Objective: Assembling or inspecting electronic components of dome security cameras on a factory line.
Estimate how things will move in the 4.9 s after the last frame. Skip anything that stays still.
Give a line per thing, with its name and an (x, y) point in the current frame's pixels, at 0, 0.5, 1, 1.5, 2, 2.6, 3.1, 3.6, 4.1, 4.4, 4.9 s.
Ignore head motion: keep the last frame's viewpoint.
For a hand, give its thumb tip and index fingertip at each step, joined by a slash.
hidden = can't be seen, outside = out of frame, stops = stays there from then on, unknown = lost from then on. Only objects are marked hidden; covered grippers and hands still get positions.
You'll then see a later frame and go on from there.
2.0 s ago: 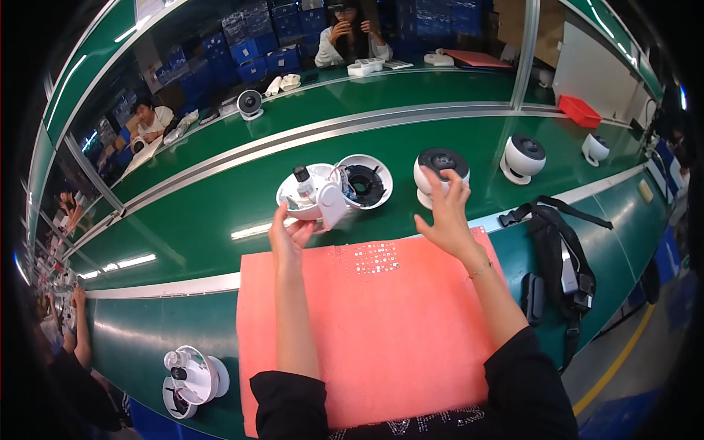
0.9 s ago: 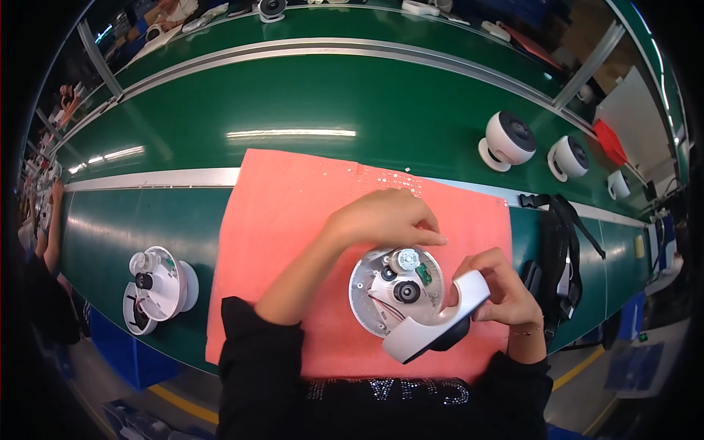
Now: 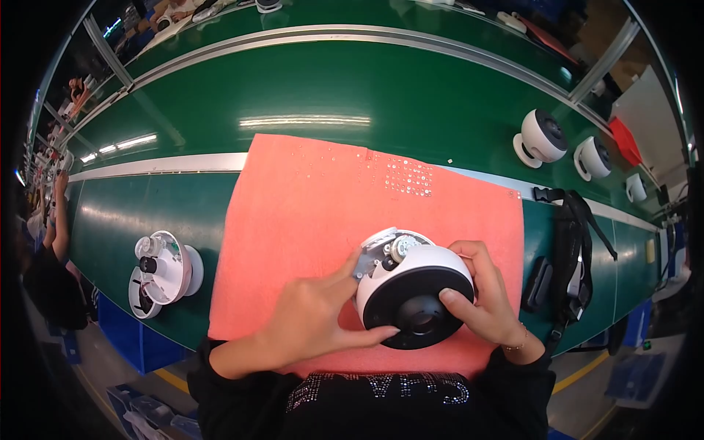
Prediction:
white dome camera body with stand: (394, 246) (394, 246) (394, 246) (394, 246) (394, 246) (394, 246) (393, 236) (400, 190) (385, 78) (407, 74) (368, 91)
white camera cover with black face: (416, 299) (401, 287) (400, 295) (399, 273) (400, 275) (392, 279) (401, 288) (406, 252) (368, 145) (373, 100) (336, 123)
left hand: (385, 332)/(357, 283) (372, 300)/(338, 281) (368, 312)/(357, 273) (369, 283)/(333, 275) (367, 281)/(325, 275) (370, 280)/(329, 274) (378, 293)/(381, 255) (383, 266)/(365, 173) (313, 160)/(319, 79) (316, 73)/(356, 60) (305, 92)/(345, 66)
right hand: (436, 297)/(446, 254) (427, 245)/(443, 256) (425, 303)/(445, 272) (426, 229)/(440, 248) (428, 237)/(442, 249) (415, 305)/(392, 277) (413, 269)/(414, 237) (396, 247)/(451, 148) (397, 184)/(442, 65) (383, 134)/(460, 68) (365, 154)/(433, 75)

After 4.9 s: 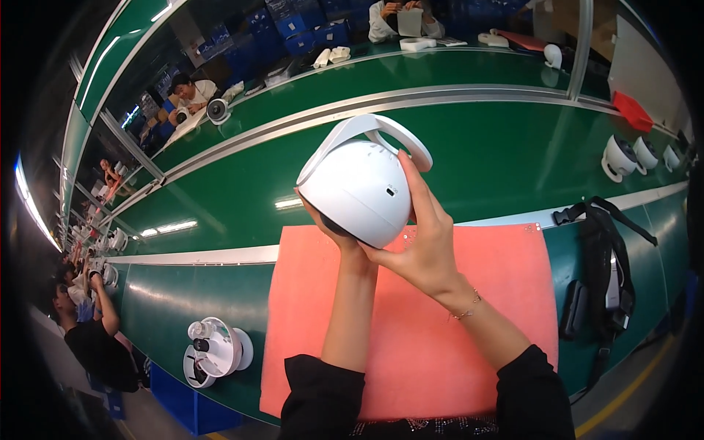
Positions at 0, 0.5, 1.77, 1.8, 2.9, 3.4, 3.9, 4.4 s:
white dome camera body with stand: (361, 179) (367, 182) (449, 168) (450, 170) (537, 178) stops
white camera cover with black face: (336, 220) (343, 223) (475, 157) (476, 158) (550, 162) stops
white dome camera body with stand: (220, 346) (220, 346) (220, 346) (220, 346) (220, 346) (220, 346) (217, 332) (384, 295)
white camera cover with black face: (197, 370) (197, 370) (197, 370) (197, 370) (197, 370) (197, 370) (197, 370) (301, 349)
left hand: (308, 192)/(339, 157) (292, 190)/(334, 152) (373, 166)/(385, 205) (370, 166)/(382, 205) (332, 183)/(406, 154) (239, 355)/(258, 341) (221, 350)/(217, 335) (411, 336)/(365, 313)
right hand: (367, 242)/(406, 154) (367, 245)/(405, 159) (492, 163)/(466, 161) (491, 164)/(466, 163) (386, 224)/(382, 186) (443, 174)/(423, 191) (389, 241)/(379, 242) (343, 376)/(314, 357)

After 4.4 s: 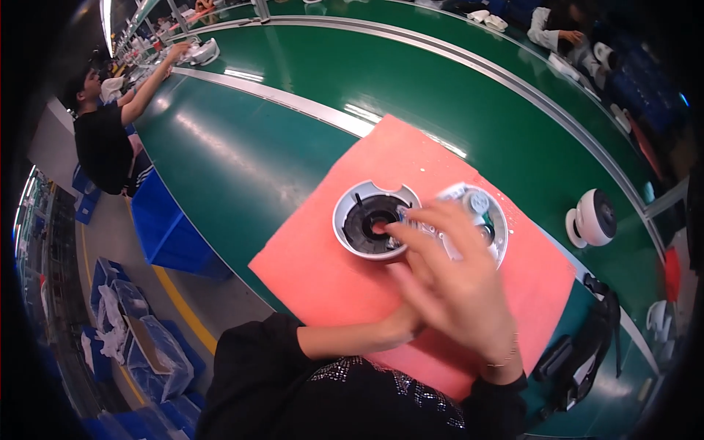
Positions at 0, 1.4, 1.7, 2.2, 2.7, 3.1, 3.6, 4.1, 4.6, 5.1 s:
white dome camera body with stand: (471, 223) (449, 195) stops
white camera cover with black face: (376, 220) (456, 249) (490, 264) (484, 250) (462, 226) (431, 209) (447, 206) (424, 224) (423, 220) (420, 216)
left hand: (465, 274)/(437, 228) (417, 266)/(420, 213) (436, 285)/(453, 244) (435, 275)/(458, 238) (418, 254)/(437, 211) (397, 240)/(407, 195) (405, 234)/(404, 205) (384, 242)/(381, 213) (382, 244)/(376, 215) (380, 238)/(368, 207)
right hand: (411, 268)/(407, 232) (446, 313)/(487, 267) (480, 318)/(519, 254) (487, 281)/(512, 245) (455, 265)/(493, 233) (459, 228)/(480, 216) (464, 238)/(485, 195) (443, 261)/(456, 218) (436, 250)/(460, 210) (436, 253)/(453, 197)

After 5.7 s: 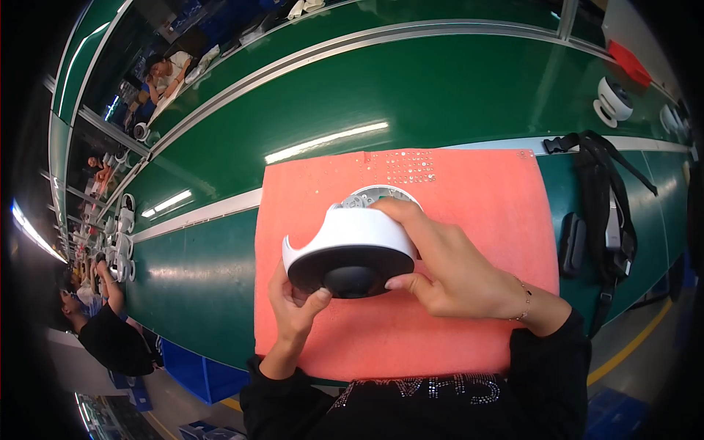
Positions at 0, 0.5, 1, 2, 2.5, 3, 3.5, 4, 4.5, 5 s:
white camera cover with black face: (350, 255) (345, 235) (359, 221) (380, 216) (367, 219) (355, 240) (350, 273) (362, 295) (369, 285) (381, 297)
left hand: (328, 288)/(308, 247) (318, 265)/(315, 239) (331, 246)/(334, 237) (359, 239)/(364, 234) (344, 238)/(353, 227) (311, 241)/(342, 256) (327, 286)/(332, 235) (344, 287)/(321, 267) (350, 297)/(327, 272) (359, 316)/(334, 288)
right hand: (393, 280)/(378, 207) (382, 272)/(382, 192) (394, 254)/(396, 174) (408, 261)/(412, 182) (403, 258)/(405, 178) (412, 256)/(409, 186) (374, 354)/(386, 254) (388, 335)/(377, 276) (404, 313)/(392, 257) (409, 323)/(407, 259)

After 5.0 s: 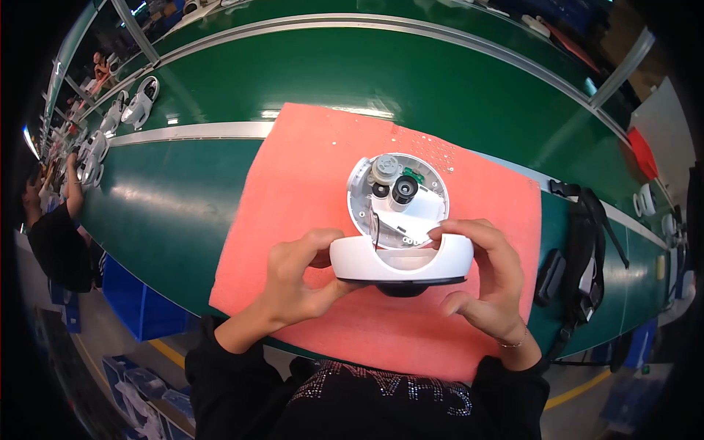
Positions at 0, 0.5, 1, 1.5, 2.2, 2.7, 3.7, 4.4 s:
white camera cover with black face: (401, 264) (397, 262) (384, 237) (376, 232) (401, 214) (406, 215) (409, 203) (403, 220)
left hand: (360, 281)/(345, 243) (362, 284)/(344, 244) (350, 262)/(335, 233) (340, 255)/(328, 226) (342, 204)/(363, 215) (379, 243)/(373, 222) (393, 232)/(375, 205) (392, 271)/(381, 237)
right hand: (434, 295)/(451, 230) (431, 275)/(435, 233) (424, 247)/(419, 186) (413, 271)/(411, 181) (444, 209)/(419, 182) (407, 280)/(467, 170) (403, 250)/(463, 166) (415, 279)/(457, 194)

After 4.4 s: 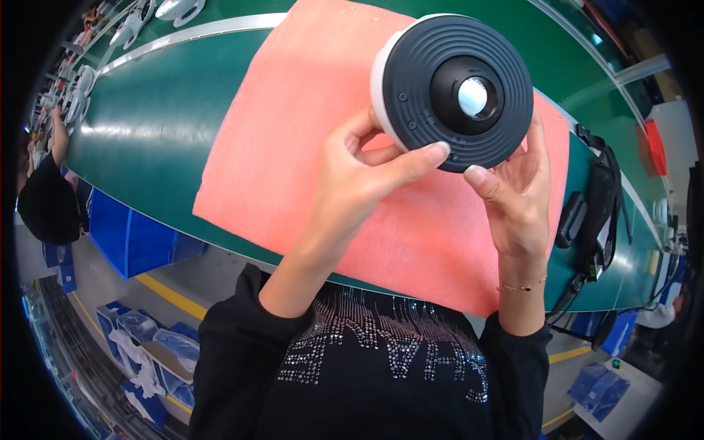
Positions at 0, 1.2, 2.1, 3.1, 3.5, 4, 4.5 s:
white camera cover with black face: (454, 93) (446, 137) (443, 173) (441, 164) (447, 165) (420, 138) (381, 107)
left hand: (440, 151)/(423, 114) (404, 184)/(386, 132) (385, 196)/(393, 127) (380, 192)/(378, 132) (385, 193)/(387, 132) (378, 180)/(349, 115) (329, 144)/(315, 109)
right hand: (466, 165)/(509, 85) (442, 211)/(507, 132) (480, 206)/(491, 150) (474, 187)/(485, 120) (467, 193)/(482, 137) (481, 159)/(479, 86) (458, 169)/(456, 73)

